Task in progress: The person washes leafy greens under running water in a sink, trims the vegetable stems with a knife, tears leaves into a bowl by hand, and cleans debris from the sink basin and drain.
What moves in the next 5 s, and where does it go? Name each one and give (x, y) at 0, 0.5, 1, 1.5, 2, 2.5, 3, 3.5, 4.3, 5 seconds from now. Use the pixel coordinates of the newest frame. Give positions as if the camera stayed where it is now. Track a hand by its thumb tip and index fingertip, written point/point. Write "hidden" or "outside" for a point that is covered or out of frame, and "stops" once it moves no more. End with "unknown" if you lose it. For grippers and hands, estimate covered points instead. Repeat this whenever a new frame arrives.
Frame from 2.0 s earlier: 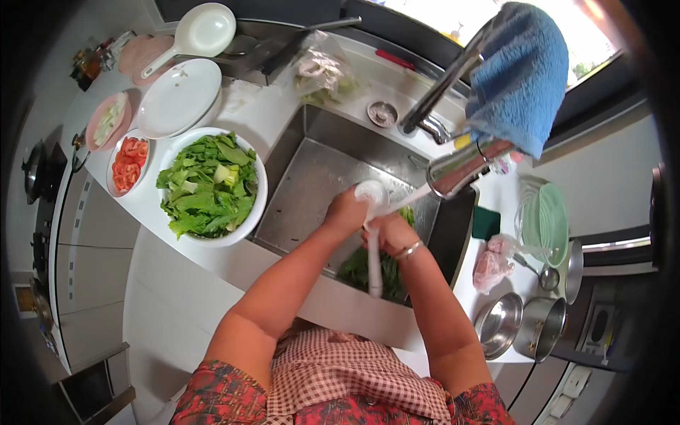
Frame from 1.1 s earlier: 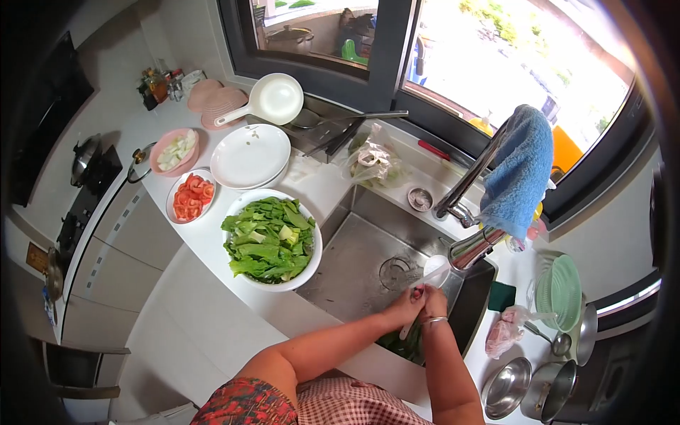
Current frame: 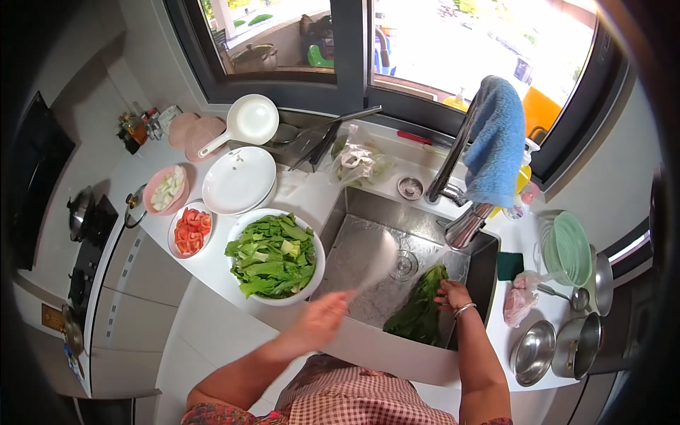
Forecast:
white plastic ladle: (372, 274) (232, 185) (239, 188) stops
bunch of leafy greens: (421, 308) (421, 308) (418, 305) (408, 293) (371, 241) (412, 285) (425, 302) (443, 292) (451, 294) (449, 284)
left hand: (342, 305)/(351, 292) (220, 210)/(218, 199) (224, 209)/(223, 200) (198, 252)/(199, 243) (225, 283)/(231, 271) (394, 293)/(399, 280) (431, 284)/(434, 271) (419, 286)/(423, 285) (433, 279)/(431, 277) (390, 264)/(393, 261)
right hand: (440, 280)/(441, 281) (425, 283)/(426, 284) (434, 284)/(445, 280) (399, 277)/(417, 266) (384, 247)/(394, 219) (417, 290)/(427, 266) (417, 295)/(436, 273) (469, 291)/(469, 268) (460, 289)/(461, 275) (477, 281)/(470, 279)

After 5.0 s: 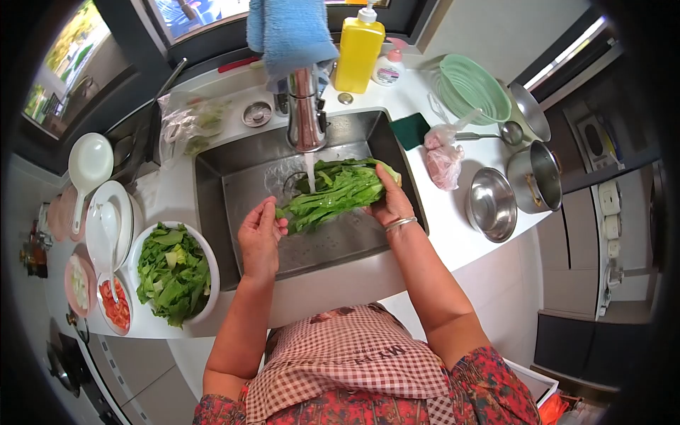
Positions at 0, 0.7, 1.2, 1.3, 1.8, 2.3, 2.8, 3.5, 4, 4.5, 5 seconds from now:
bunch of leafy greens: (338, 193) (316, 223) (315, 230) (315, 232) (316, 229) (315, 227) (322, 217) (327, 228) (332, 218) (332, 217) (320, 243)
clear plastic bag of vegetable scraps: (191, 126) (191, 126) (191, 126) (191, 126) (200, 116) (200, 114) (199, 121) (193, 123) stops
left hand: (270, 206)/(273, 201) (223, 259)/(219, 238) (202, 208)/(201, 196) (157, 166)/(153, 155) (178, 120)/(183, 115) (195, 75)/(198, 79) (179, 126)/(183, 120) (327, 198)/(327, 181) (298, 183)/(298, 173) (309, 184)/(309, 180) (313, 203)/(312, 203)
right hand: (379, 166)/(372, 167) (339, 193)/(341, 192) (326, 212)/(335, 203) (330, 210)/(339, 201) (329, 210)/(339, 202) (329, 208)/(339, 199) (342, 192)/(345, 189) (346, 172)/(325, 184) (316, 154)/(314, 179) (333, 150)/(316, 173) (319, 194)/(316, 212)

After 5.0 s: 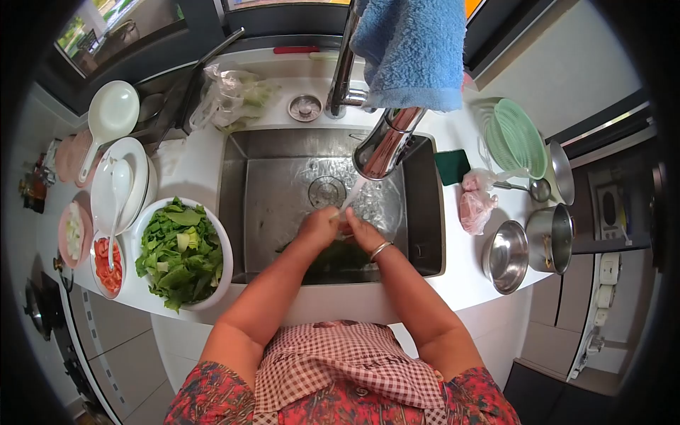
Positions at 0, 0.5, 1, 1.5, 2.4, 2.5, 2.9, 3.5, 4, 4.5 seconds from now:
bunch of leafy greens: (338, 255) (325, 259) (344, 226) (337, 231) (335, 242) (334, 244) (333, 244) (341, 234) (341, 246) (342, 243)
left hand: (341, 215)/(340, 213) (317, 267)/(306, 257) (356, 243)/(367, 235) (312, 188)/(312, 189) (337, 214)/(335, 210) (334, 214)/(332, 209) (339, 220)/(331, 215) (316, 197)/(319, 202) (346, 221)/(333, 218) (358, 219)/(340, 218)
right hand: (349, 207)/(340, 222) (339, 265)/(331, 243) (357, 204)/(345, 213) (341, 226)/(338, 207) (336, 230)/(344, 208) (336, 230)/(344, 208) (333, 232)/(345, 210) (362, 220)/(356, 202) (350, 228)/(343, 214) (365, 202)/(350, 200)

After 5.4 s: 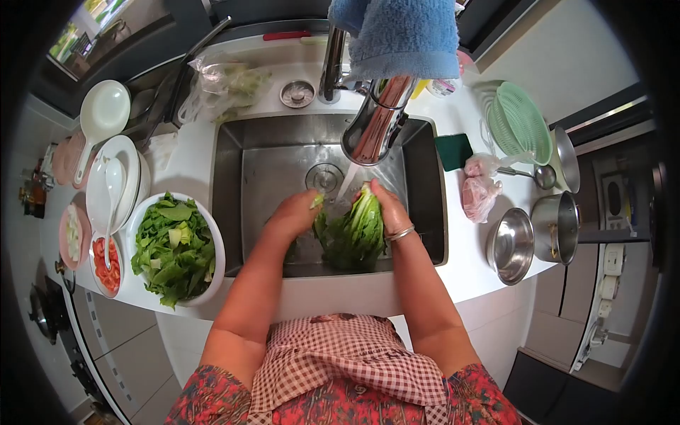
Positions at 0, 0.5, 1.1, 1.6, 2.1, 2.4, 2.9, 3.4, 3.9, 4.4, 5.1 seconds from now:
bunch of leafy greens: (352, 231) (355, 229) (347, 236) (354, 234) (358, 229) (347, 224) (338, 231) (341, 229) (350, 232) (344, 228) (344, 230)
left hand: (322, 206)/(316, 196) (351, 206)/(349, 195) (343, 206)/(338, 198) (350, 218)/(357, 200) (336, 212)/(341, 200) (350, 198)/(354, 195) (352, 204)/(349, 195) (335, 196)/(331, 197) (352, 205)/(344, 198) (342, 198)/(344, 197) (357, 204)/(346, 192)
right hand: (368, 182)/(355, 191) (352, 181)/(347, 189) (332, 191)/(343, 189) (348, 192)/(342, 198) (376, 172)/(353, 182) (360, 171)/(346, 173) (346, 202)/(345, 193) (373, 194)/(367, 179) (361, 198)/(356, 183) (369, 191)/(357, 176) (352, 195)/(356, 181)

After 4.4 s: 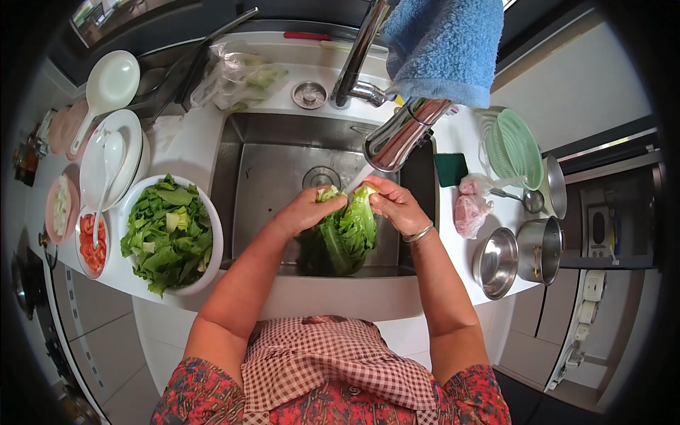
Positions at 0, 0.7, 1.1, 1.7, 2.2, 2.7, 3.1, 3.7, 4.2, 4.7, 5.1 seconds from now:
bunch of leafy greens: (343, 231) (341, 233) (342, 233) (357, 233) (349, 235) (357, 232) (351, 240) (347, 233) (349, 239) stops
left hand: (345, 202)/(345, 202) (357, 209)/(347, 197) (332, 214)/(329, 208) (358, 219)/(346, 209) (339, 216)/(338, 213) (362, 215)/(356, 207) (356, 229)/(352, 222) (366, 219)/(358, 212) (355, 226)/(349, 217) (363, 221)/(354, 208) (367, 223)/(360, 215)
right hand: (373, 198)/(361, 182) (353, 200)/(358, 187) (364, 207)/(359, 194) (360, 204)/(356, 188) (382, 187)/(368, 176) (376, 181)/(362, 175) (361, 207)/(352, 198) (370, 189)/(358, 181) (353, 203)/(349, 198) (367, 197)/(353, 188) (350, 198)/(346, 189)

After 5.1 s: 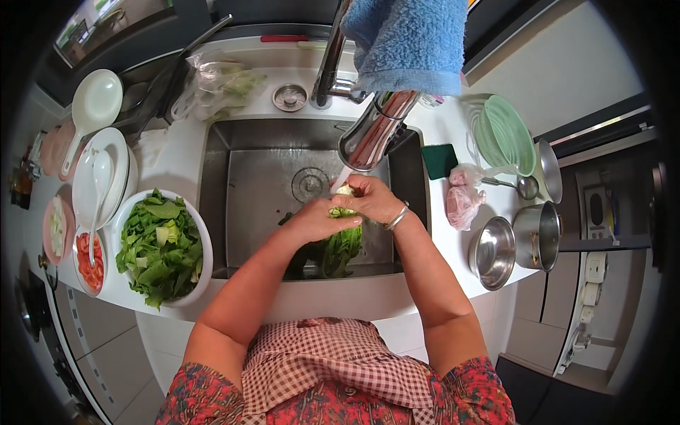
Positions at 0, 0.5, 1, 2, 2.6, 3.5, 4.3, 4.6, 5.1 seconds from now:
bunch of leafy greens: (337, 242) (339, 242) (340, 234) (329, 226) (341, 202) (344, 200) (336, 204) (332, 210) (336, 215)
left hand: (355, 222)/(349, 214) (349, 222)/(348, 222) (336, 202)/(339, 204) (341, 172)/(340, 174) (344, 223)/(335, 190) (303, 228)/(302, 221) (331, 236)/(323, 209) (330, 225)/(316, 179) (349, 225)/(336, 197)
right hand: (337, 199)/(332, 189) (344, 194)/(336, 196) (371, 176)/(348, 176) (311, 232)/(307, 212) (342, 177)/(334, 176) (376, 159)/(364, 163) (348, 170)/(341, 174) (316, 197)/(318, 181) (326, 199)/(317, 192)

